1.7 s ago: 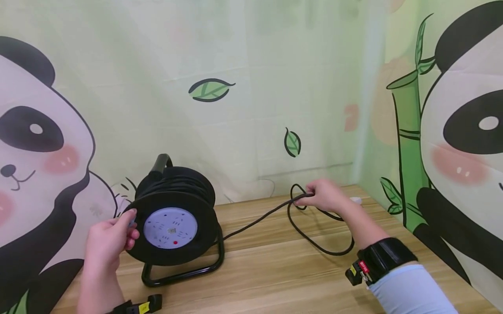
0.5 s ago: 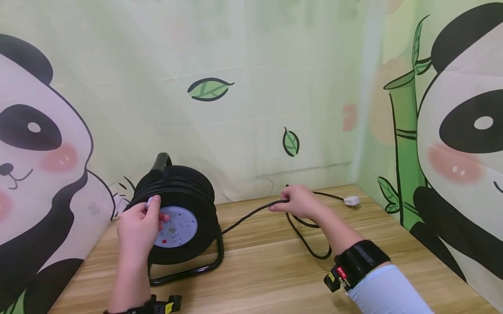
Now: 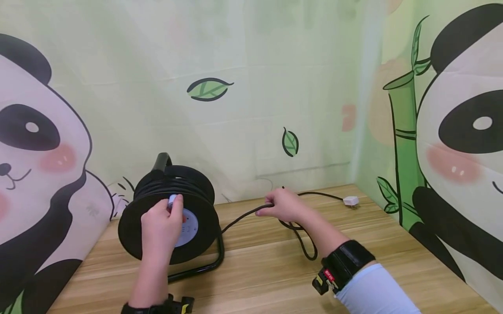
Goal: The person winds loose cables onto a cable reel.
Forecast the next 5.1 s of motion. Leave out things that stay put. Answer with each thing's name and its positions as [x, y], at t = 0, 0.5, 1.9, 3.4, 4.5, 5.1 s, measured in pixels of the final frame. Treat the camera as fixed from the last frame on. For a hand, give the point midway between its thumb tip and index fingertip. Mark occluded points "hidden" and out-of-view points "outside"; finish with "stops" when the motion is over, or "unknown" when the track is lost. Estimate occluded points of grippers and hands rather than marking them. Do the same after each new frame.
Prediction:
black power cable with white plug: [281, 215] [271, 223] [261, 236] [277, 206] [287, 200] [293, 201]
left hand: [183, 202] [200, 206] [214, 221] [213, 222] [213, 220] [212, 218]
right hand: [262, 207] [249, 213] [232, 227] [278, 194] [289, 186] [292, 184]

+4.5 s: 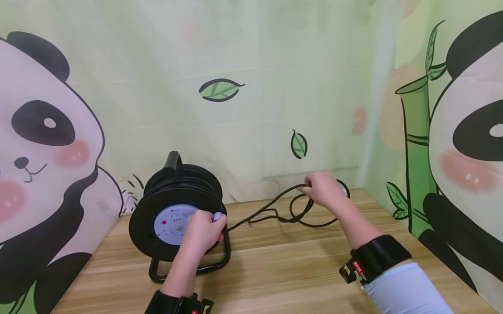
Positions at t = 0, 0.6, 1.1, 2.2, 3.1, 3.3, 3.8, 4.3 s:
black power cable with white plug: [296, 202] [301, 203] [311, 208] [303, 219] [285, 234] [286, 236] [299, 234] [304, 234]
left hand: [221, 219] [220, 218] [221, 219] [219, 236] [203, 253] stops
right hand: [297, 188] [300, 186] [303, 185] [282, 193] [259, 209] [259, 209] [269, 203] [275, 200]

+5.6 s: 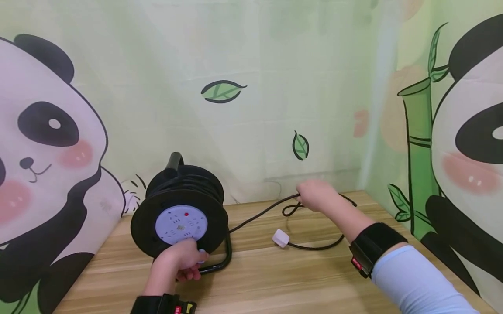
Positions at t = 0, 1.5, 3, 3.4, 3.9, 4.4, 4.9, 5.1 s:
black power cable with white plug: [303, 208] [301, 206] [333, 198] [333, 197] [330, 203] [327, 209] [322, 215] [316, 218]
left hand: [205, 253] [206, 253] [204, 253] [203, 254] [198, 257] [189, 259] [177, 258] [170, 256]
right hand: [292, 196] [304, 196] [307, 179] [310, 183] [309, 193] [301, 198] [291, 201] [286, 202]

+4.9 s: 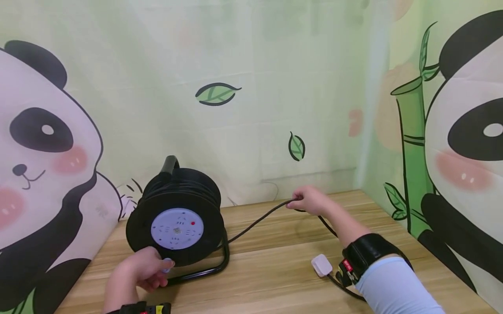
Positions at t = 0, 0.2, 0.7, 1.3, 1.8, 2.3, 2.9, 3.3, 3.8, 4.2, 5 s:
black power cable with white plug: [318, 215] [313, 218] [300, 225] [301, 214] [295, 215] [300, 212] [277, 225] [277, 233] [300, 212] [304, 212] [307, 199]
left hand: [174, 261] [167, 260] [152, 253] [147, 236] [145, 220] stops
right hand: [288, 202] [282, 203] [266, 209] [246, 212] [236, 217] [247, 218] [246, 220] [245, 225] [262, 211] [270, 211] [294, 192]

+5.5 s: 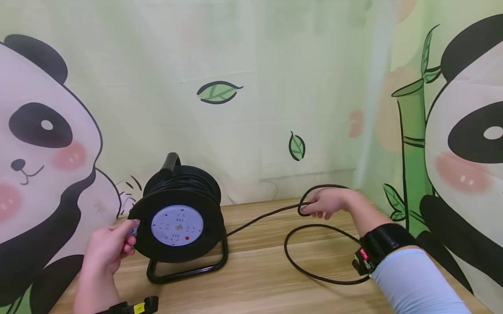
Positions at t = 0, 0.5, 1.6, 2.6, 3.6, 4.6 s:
black power cable with white plug: [307, 209] [311, 207] [326, 210] [318, 208] [299, 211] [278, 217]
left hand: [145, 219] [145, 220] [146, 220] [147, 216] [160, 202] [186, 202]
right hand: [302, 210] [309, 199] [314, 192] [305, 193] [282, 193] [261, 198]

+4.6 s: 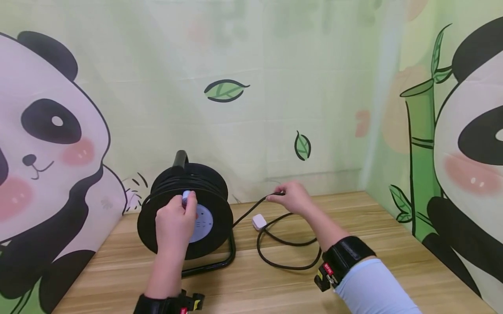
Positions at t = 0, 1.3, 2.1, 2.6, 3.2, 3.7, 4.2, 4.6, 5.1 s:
black power cable with white plug: [283, 216] [263, 243] [278, 222] [284, 227] [294, 231] [304, 233] [310, 236] stops
left hand: [193, 199] [227, 217] [228, 220] stops
right hand: [267, 197] [242, 217] [270, 204] [282, 196] [298, 189] [307, 190] [313, 193] [311, 190] [308, 190]

